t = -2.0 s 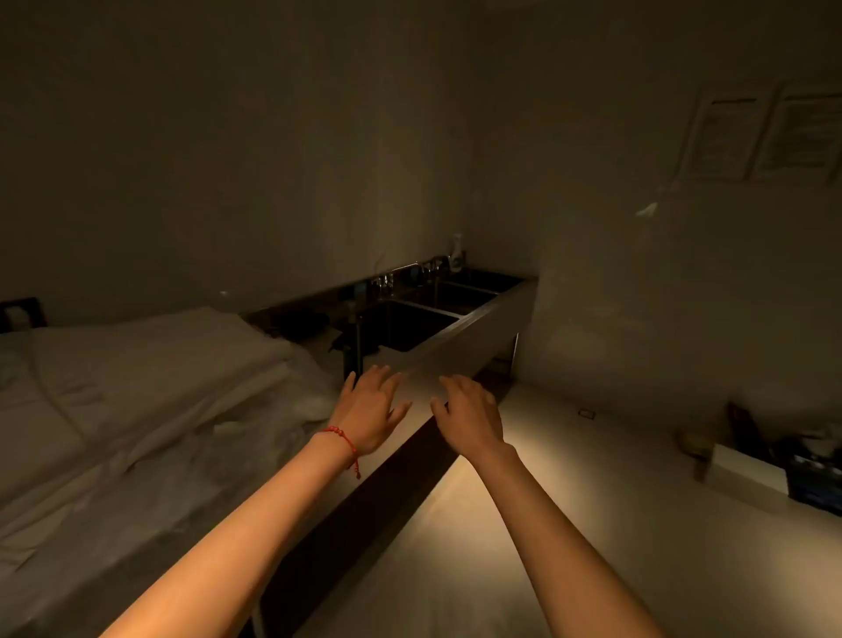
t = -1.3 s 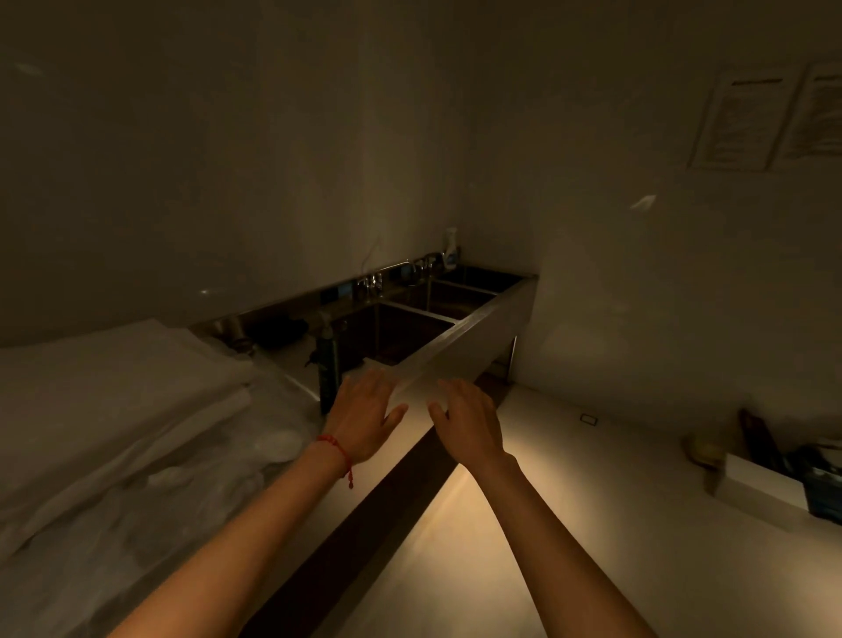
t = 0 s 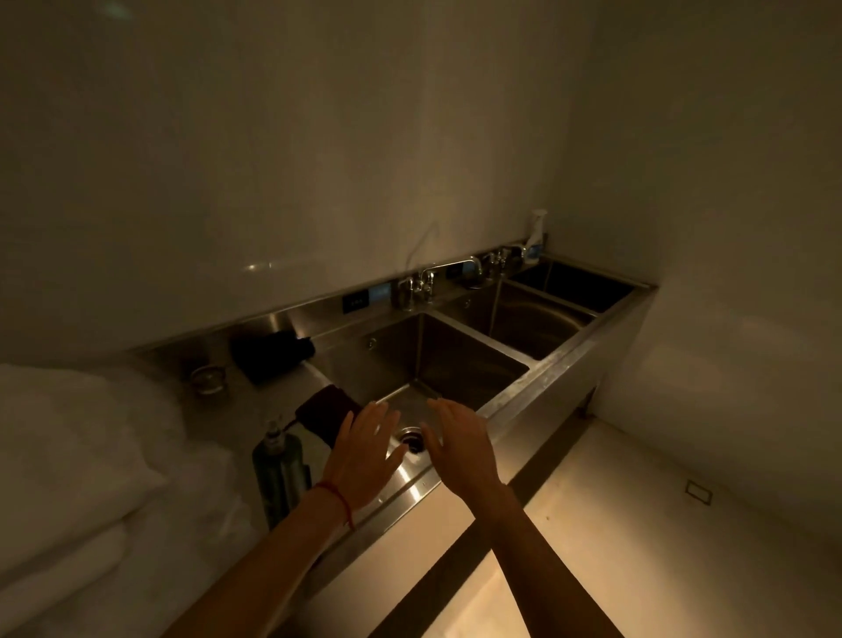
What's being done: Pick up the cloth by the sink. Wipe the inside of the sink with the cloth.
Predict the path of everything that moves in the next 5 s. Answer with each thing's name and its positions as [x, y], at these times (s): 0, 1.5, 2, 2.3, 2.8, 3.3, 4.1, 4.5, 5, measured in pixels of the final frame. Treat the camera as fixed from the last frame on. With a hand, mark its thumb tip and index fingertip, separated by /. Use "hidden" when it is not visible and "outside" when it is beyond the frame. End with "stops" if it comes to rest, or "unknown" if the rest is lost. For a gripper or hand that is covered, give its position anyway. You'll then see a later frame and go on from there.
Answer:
dark red folded cloth: [328, 412] [328, 412] [334, 411] [337, 410] [336, 410] [335, 409] [348, 419] [354, 423] [355, 426]
left hand: [402, 435]/[395, 409] [355, 431]/[339, 411] [367, 437]/[353, 416] [369, 428]/[358, 410] [344, 429]/[333, 407] [346, 423]/[339, 397] [363, 431]/[359, 408] [371, 435]/[369, 410] [374, 435]/[372, 408]
right hand: [419, 421]/[428, 396] [356, 429]/[350, 408] [364, 425]/[357, 407] [367, 419]/[362, 402] [346, 429]/[347, 404] [355, 423]/[349, 406] [382, 435]/[368, 414] [388, 430]/[375, 407] [391, 434]/[375, 407]

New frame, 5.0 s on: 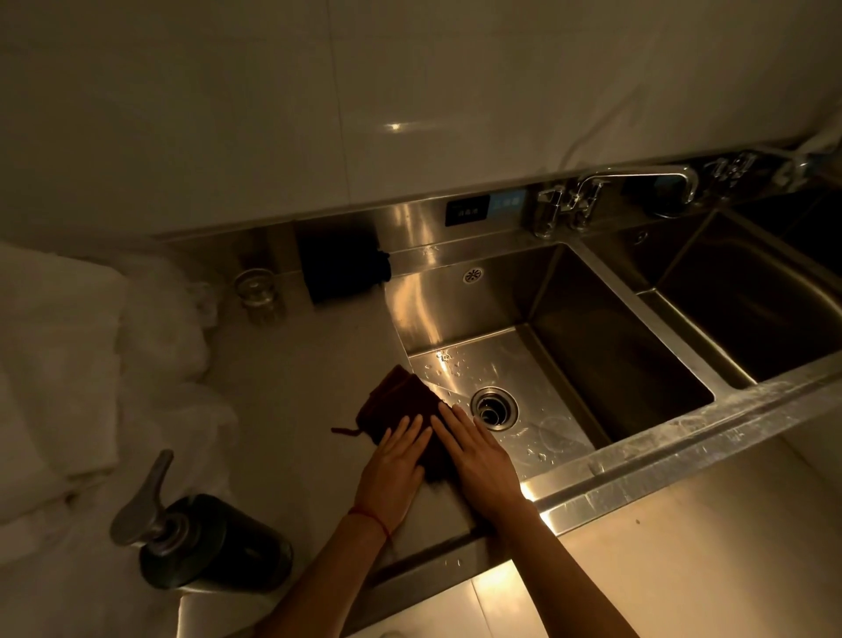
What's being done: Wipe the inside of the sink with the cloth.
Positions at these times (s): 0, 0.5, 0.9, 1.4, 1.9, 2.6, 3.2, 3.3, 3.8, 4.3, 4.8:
dark red folded cloth: [405, 412] [409, 414] [430, 420] [484, 404] [600, 382] [692, 344] [690, 309] [690, 308] [703, 305] [703, 307] [688, 310]
left hand: [418, 448]/[428, 407] [423, 454]/[423, 405] [437, 440]/[429, 387] [470, 438]/[480, 390] [575, 426]/[597, 371] [693, 353]/[709, 313] [673, 359]/[695, 321] [669, 354]/[694, 317] [685, 340]/[714, 311] [672, 336]/[700, 311] [687, 311]/[704, 291]
right hand: [443, 456]/[432, 410] [448, 483]/[438, 430] [460, 463]/[452, 413] [506, 447]/[503, 393] [624, 418]/[634, 370] [710, 381]/[738, 345] [707, 345]/[722, 314] [707, 341]/[723, 310] [730, 330]/[738, 299] [764, 338]/[779, 319] [811, 328]/[818, 320]

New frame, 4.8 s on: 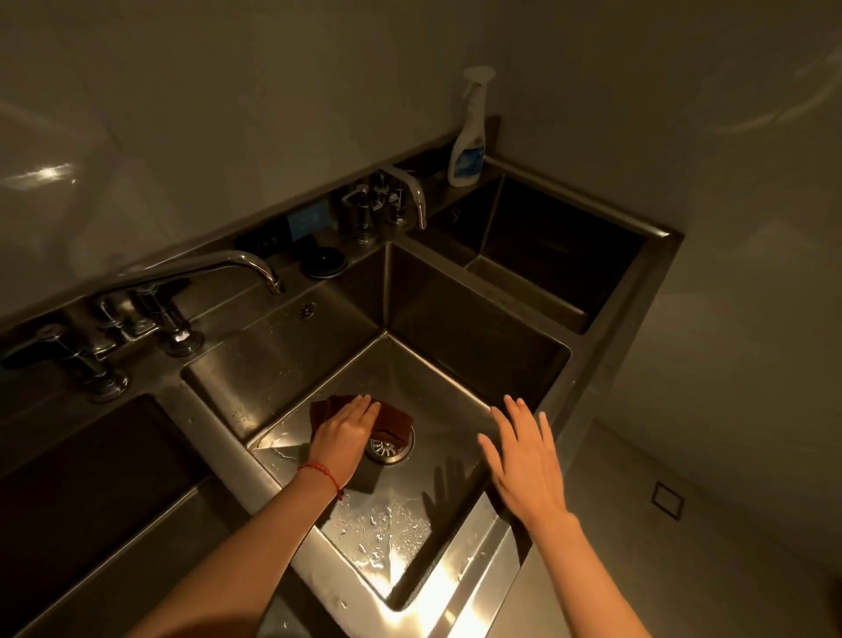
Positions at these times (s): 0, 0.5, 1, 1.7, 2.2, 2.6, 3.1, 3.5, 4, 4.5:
dark red folded cloth: [366, 421] [353, 406] [348, 393] [341, 417] [341, 426] [341, 428] [330, 442] stops
left hand: [363, 425]/[377, 386] [358, 405]/[368, 374] [352, 390]/[361, 366] [343, 420]/[349, 397] [360, 439]/[356, 406] [363, 440]/[352, 411] [361, 445]/[339, 419] [355, 444]/[338, 421] [355, 447]/[341, 425] [355, 469]/[340, 426]
right hand: [480, 430]/[491, 402] [480, 429]/[489, 400] [477, 421]/[485, 393] [476, 426]/[484, 400] [472, 424]/[484, 403] [474, 424]/[483, 402] [479, 426]/[483, 399] [480, 417]/[484, 394] [479, 422]/[474, 396] [477, 423]/[474, 396]

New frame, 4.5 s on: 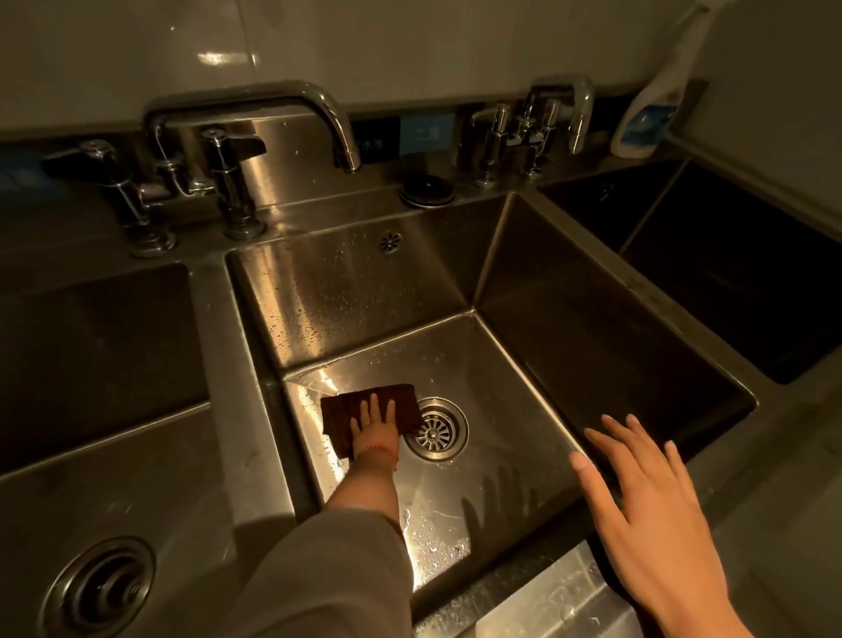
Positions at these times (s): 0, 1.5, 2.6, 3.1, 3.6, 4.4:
dark red folded cloth: [370, 414] [357, 415] [342, 400] [336, 389] [345, 410] [359, 448]
left hand: [386, 451]/[385, 396] [375, 450]/[369, 396] [354, 433]/[354, 381] [353, 415]/[352, 369] [359, 438]/[360, 389] [372, 487]/[375, 428]
right hand: [576, 453]/[578, 413] [567, 468]/[550, 410] [568, 468]/[546, 413] [561, 464]/[548, 423] [561, 460]/[550, 410] [562, 465]/[552, 426]

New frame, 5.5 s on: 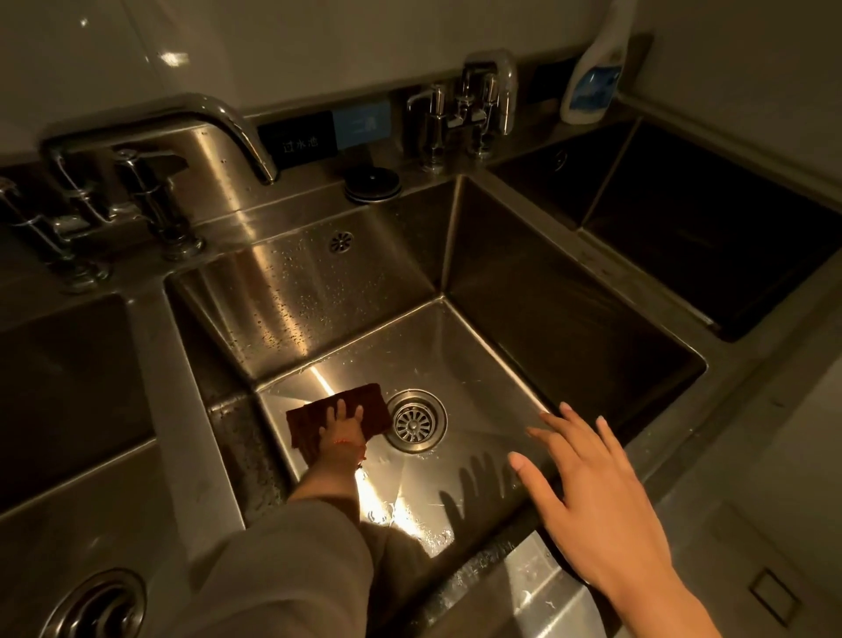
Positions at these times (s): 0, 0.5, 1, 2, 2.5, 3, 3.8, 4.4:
dark red folded cloth: [338, 420] [338, 418] [338, 412] [340, 405] [343, 393] [344, 393] [362, 374] [378, 367]
left hand: [362, 438]/[358, 400] [359, 438]/[355, 399] [336, 449]/[356, 399] [374, 421]/[352, 388] [369, 416]/[357, 380] [367, 417]/[347, 378] [378, 405]/[368, 364] [393, 395]/[382, 358]
right hand: [516, 451]/[513, 410] [510, 447]/[511, 408] [513, 447]/[514, 404] [514, 439]/[530, 408] [544, 437]/[566, 418] [569, 438]/[586, 420] [557, 431]/[575, 412] [557, 430]/[579, 410]

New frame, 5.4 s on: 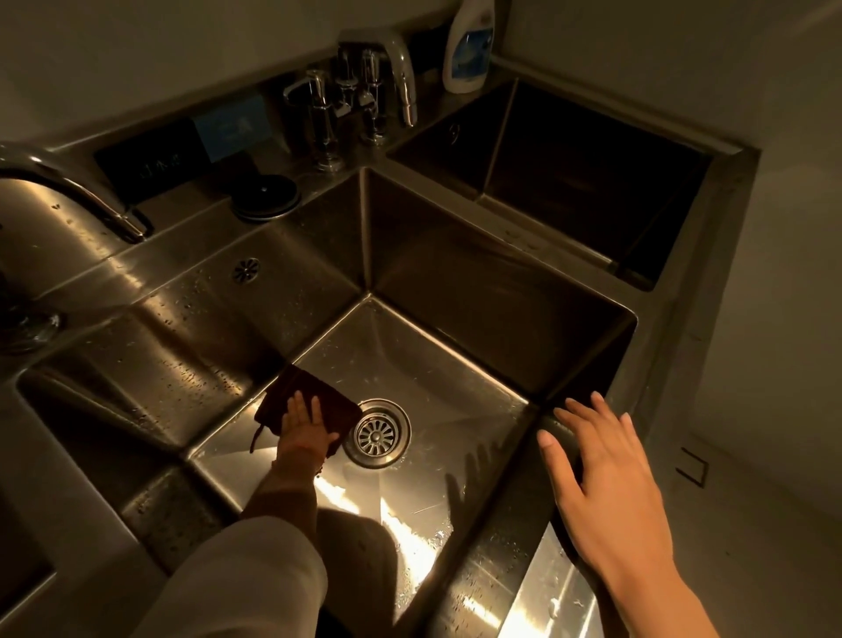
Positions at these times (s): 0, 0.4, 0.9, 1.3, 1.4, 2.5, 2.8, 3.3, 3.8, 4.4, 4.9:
dark red folded cloth: [308, 406] [321, 391] [350, 367] [360, 362] [359, 363] [295, 414] [293, 415] [299, 405] [308, 397] [309, 395] [326, 376]
left hand: [335, 428]/[310, 392] [346, 415]/[324, 379] [372, 388]/[352, 354] [380, 383]/[359, 351] [379, 385]/[359, 353] [322, 434]/[292, 400] [321, 435]/[292, 401] [326, 425]/[299, 391] [340, 418]/[314, 385] [349, 415]/[320, 382] [355, 401]/[337, 368]
right hand: [543, 430]/[546, 398] [541, 435]/[544, 402] [545, 431]/[543, 400] [544, 429]/[542, 398] [546, 430]/[543, 400] [552, 435]/[545, 403] [550, 433]/[545, 403] [547, 436]/[543, 399] [541, 433]/[544, 393] [582, 357]/[584, 331] [582, 355]/[582, 333]

